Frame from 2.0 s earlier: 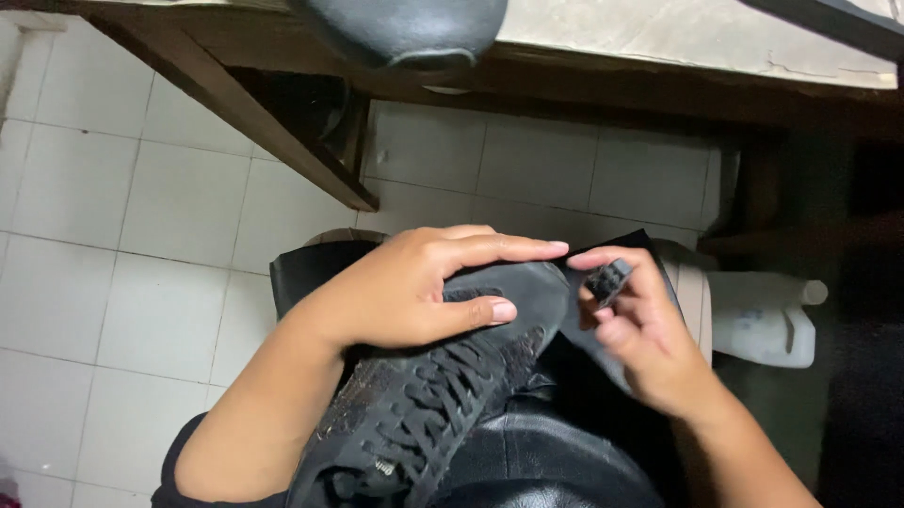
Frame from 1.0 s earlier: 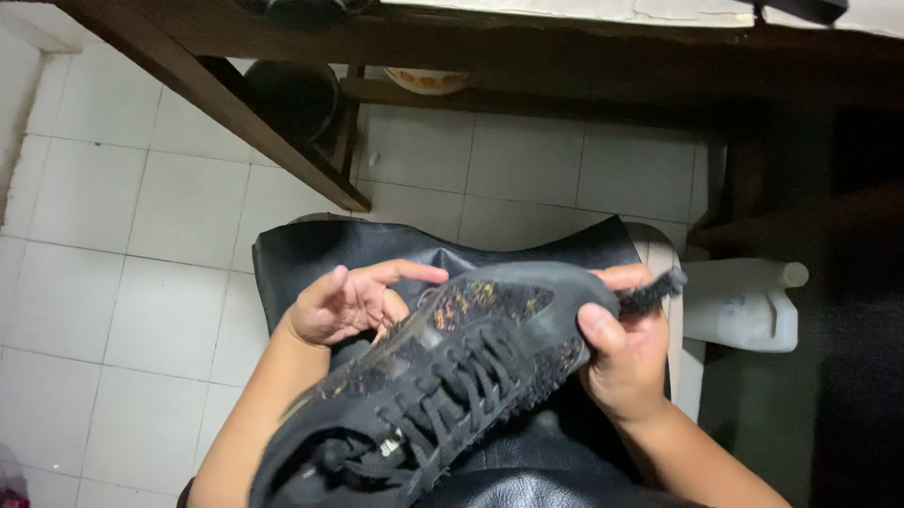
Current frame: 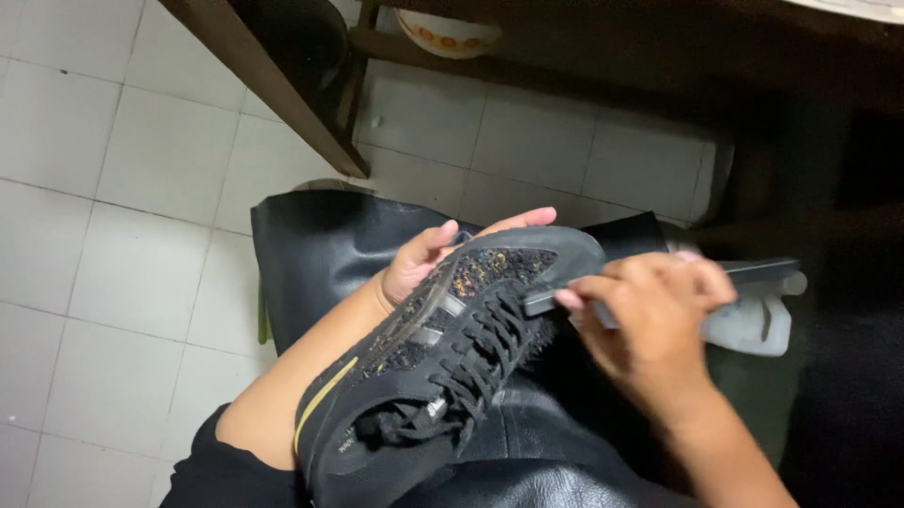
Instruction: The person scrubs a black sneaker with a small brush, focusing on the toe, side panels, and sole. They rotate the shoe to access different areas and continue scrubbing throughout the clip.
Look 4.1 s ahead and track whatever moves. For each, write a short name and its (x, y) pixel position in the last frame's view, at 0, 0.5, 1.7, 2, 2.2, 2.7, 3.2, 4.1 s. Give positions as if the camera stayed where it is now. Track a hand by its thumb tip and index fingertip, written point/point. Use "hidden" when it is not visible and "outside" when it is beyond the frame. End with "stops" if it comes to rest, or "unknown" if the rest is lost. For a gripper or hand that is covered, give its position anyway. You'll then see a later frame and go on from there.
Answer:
black sneaker with tweed panels: (441, 353) (448, 355) (459, 345) stops
small black-bristled brush: (661, 282) (718, 267) (757, 237) (757, 239) (677, 274) (757, 241) (688, 267) (705, 264)
left hand: (457, 229)/(550, 218) (460, 235)/(519, 242) (461, 229)/(553, 216) (461, 229)/(552, 218) (460, 229)/(553, 219) (461, 229)/(552, 219) (460, 229)/(553, 220) (474, 223)/(551, 220)
right hand: (579, 296)/(584, 283) (602, 282)/(621, 270) (622, 255)/(683, 242) (613, 255)/(674, 248) (556, 292)/(613, 277) (592, 262)/(651, 251) (568, 284)/(622, 271) (595, 281)/(640, 261)

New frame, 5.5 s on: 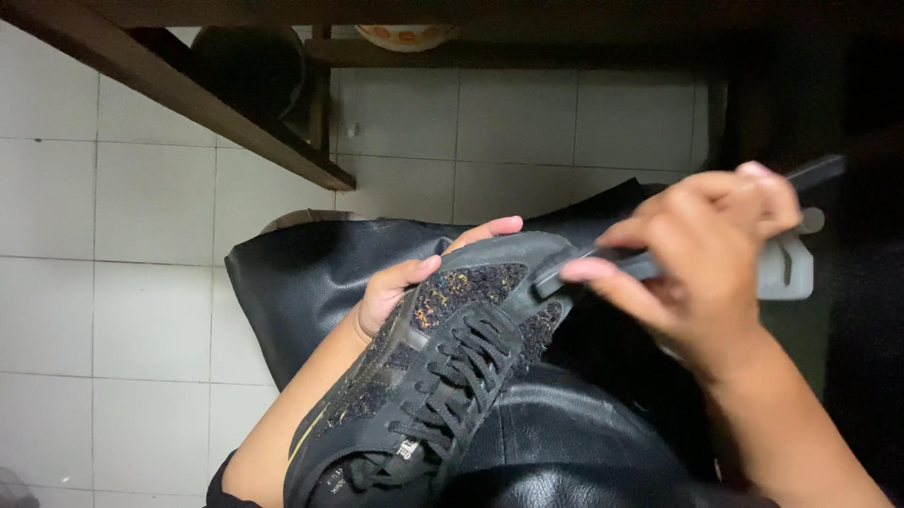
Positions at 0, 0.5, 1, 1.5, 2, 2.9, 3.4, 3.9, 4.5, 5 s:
black sneaker with tweed panels: (427, 370) (429, 370) (434, 374) (432, 385) (424, 381) (418, 378) (421, 378) (415, 380) (410, 375) (401, 374)
small black-bristled brush: (689, 226) (747, 171) (745, 178) (642, 234) (628, 243) (588, 254) (576, 259) (602, 256) stops
left hand: (441, 263)/(517, 222) (441, 267)/(519, 227) (447, 272)/(526, 233) (454, 289)/(541, 251) (417, 282)/(441, 292) (423, 280)/(498, 257) (421, 280)/(517, 242) (426, 281)/(463, 293) (425, 277)/(416, 299) (411, 270)/(501, 232)
right hand: (569, 267)/(619, 245) (621, 208)/(664, 198) (613, 224)/(659, 208) (580, 288)/(605, 256) (649, 271)/(598, 232) (546, 286)/(547, 239) (530, 297)/(534, 246) (578, 279)/(543, 251) (546, 377)/(545, 247) (536, 387)/(538, 245)

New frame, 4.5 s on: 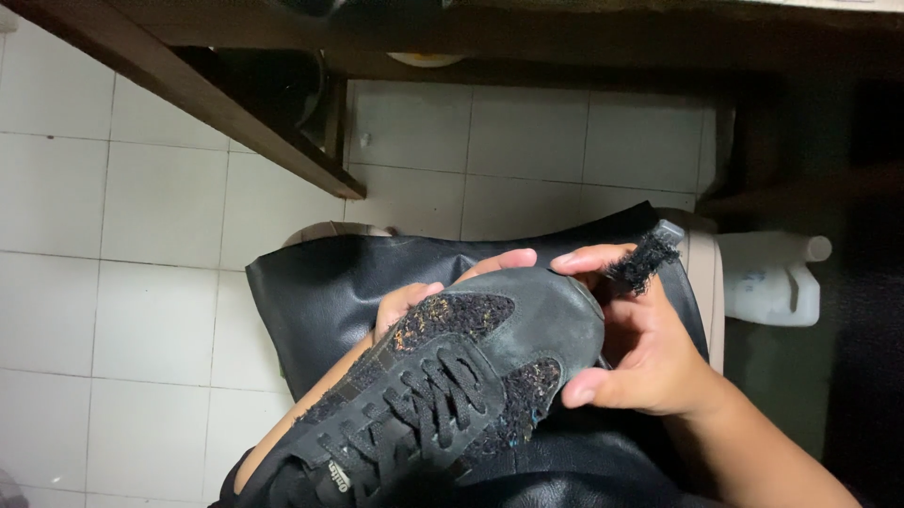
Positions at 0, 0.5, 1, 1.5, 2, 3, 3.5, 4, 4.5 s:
black sneaker with tweed panels: (427, 388) (427, 389) (426, 386) (425, 386) (416, 395) (429, 394) (423, 361) (421, 345) (485, 447)
small black-bristled brush: (636, 271) (634, 273) (636, 274) (639, 281) (622, 297) (607, 282) (621, 254) (610, 252) (783, 303)
left hand: (439, 289)/(429, 310) (440, 286)/(525, 250) (467, 285)/(529, 249) (456, 265)/(514, 235) (428, 227)/(464, 210) (464, 261)/(528, 235) (419, 248)/(483, 229) (411, 230)/(457, 230) (529, 391)/(549, 263)
right hand: (574, 396)/(572, 267) (564, 406)/(566, 265) (601, 340)/(565, 262) (612, 324)/(562, 270) (571, 426)/(557, 273) (569, 346)/(552, 246) (629, 262)/(581, 215) (622, 238)/(587, 241) (693, 297)/(687, 287)

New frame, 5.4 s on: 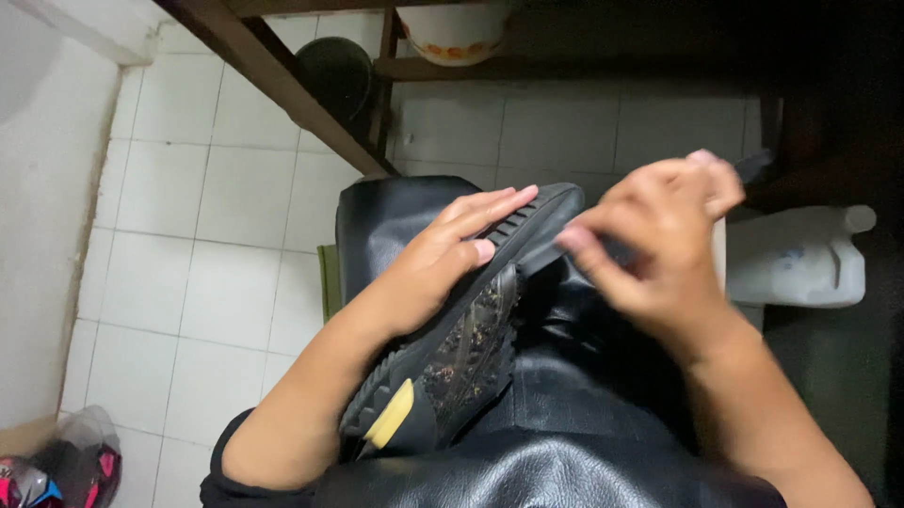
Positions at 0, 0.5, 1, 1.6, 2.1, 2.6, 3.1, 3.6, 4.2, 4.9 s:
black sneaker with tweed panels: (459, 327) (462, 330) (476, 334) (485, 330) (476, 321) (481, 323) (473, 325) (462, 320) (454, 318) (455, 323)
small black-bristled brush: (647, 212) (650, 195) (669, 209) (697, 176) (613, 212) (636, 195) (646, 205) (623, 206) (612, 208) (636, 197)
left hand: (490, 245)/(530, 197) (503, 248)/(538, 198) (515, 268)/(552, 213) (514, 269)/(552, 218) (510, 257)/(545, 213) (505, 261)/(537, 211) (495, 272)/(531, 214) stops
right hand: (564, 232)/(573, 231) (585, 216)/(594, 215) (590, 234)/(595, 232) (611, 211)/(615, 210) (551, 245)/(567, 250) (577, 211)/(583, 213) (578, 217)/(585, 221) (552, 236)/(566, 237) (537, 243)/(550, 239) (554, 227)/(565, 229)

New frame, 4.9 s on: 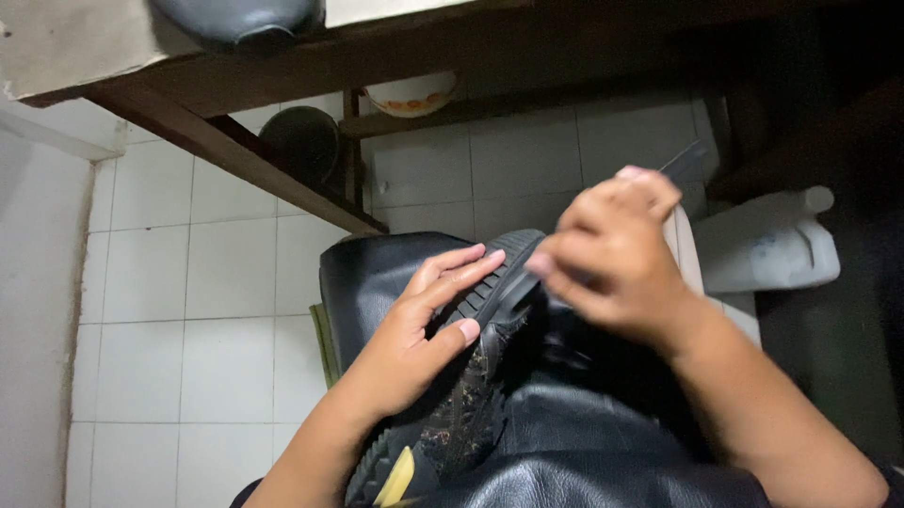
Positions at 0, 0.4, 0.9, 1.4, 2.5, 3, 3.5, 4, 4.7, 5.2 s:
black sneaker with tweed panels: (452, 375) (450, 372) (453, 376) (456, 376) (447, 378) (451, 374) (446, 363) (442, 352) (432, 352) (420, 354)
small black-bristled brush: (600, 226) (588, 235) (588, 241) (639, 197) (629, 197) (613, 254) (613, 249) (633, 197) (613, 197) (583, 219)
left hand: (475, 320)/(500, 256) (471, 320)/(496, 256) (474, 322)/(498, 258) (476, 323)/(501, 260) (464, 334)/(489, 262) (465, 344)/(491, 270) (459, 334)/(485, 262) (453, 321)/(480, 256) (424, 311)/(458, 252) (411, 307)/(448, 244)
right hand: (530, 265)/(541, 264) (520, 274)/(530, 273) (534, 271)/(530, 268) (561, 233)/(568, 234) (565, 227)/(570, 224) (549, 287)/(546, 280) (564, 271)/(550, 267) (571, 225)/(572, 227) (543, 226)/(541, 227) (520, 241)/(522, 238)

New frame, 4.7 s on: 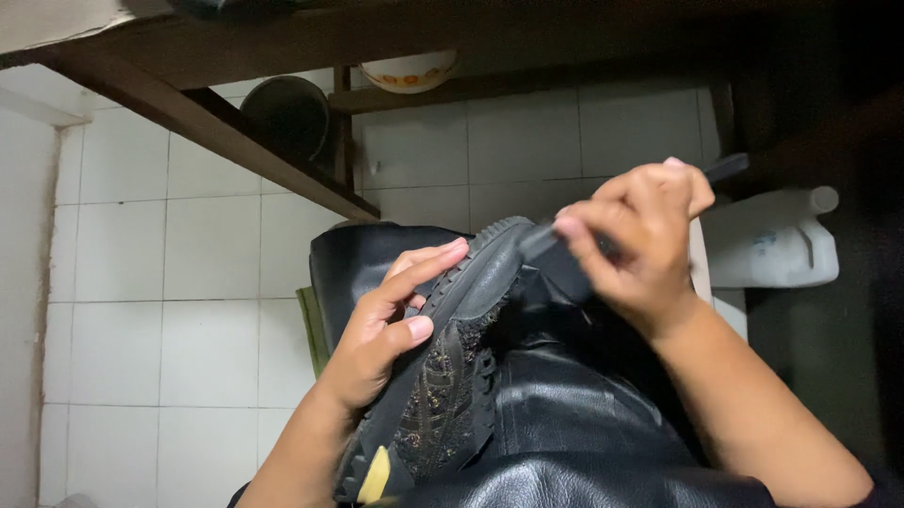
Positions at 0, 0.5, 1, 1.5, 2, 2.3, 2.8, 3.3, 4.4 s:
black sneaker with tweed panels: (435, 367) (422, 368) (362, 330) (355, 270) (369, 244) (381, 266) (428, 295) (469, 320) (462, 281)
small black-bristled brush: (636, 206) (602, 229) (679, 165) (702, 150) (614, 169) (579, 179) (665, 118) (735, 111) (721, 127)
left hand: (428, 323)/(464, 257) (414, 318)/(453, 248) (337, 295)/(374, 184) (344, 240)/(419, 139) (384, 221)/(440, 130) (397, 237)/(443, 142) (453, 261)/(478, 150) (509, 306)/(512, 188) (492, 278)/(511, 183)
right hand: (557, 233)/(555, 233) (533, 249)/(533, 245) (616, 167)/(622, 166) (604, 168)/(615, 154) (512, 184)/(519, 172) (491, 200)/(499, 188) (561, 153)/(552, 135) (619, 172)/(618, 154) (587, 199)/(600, 183)

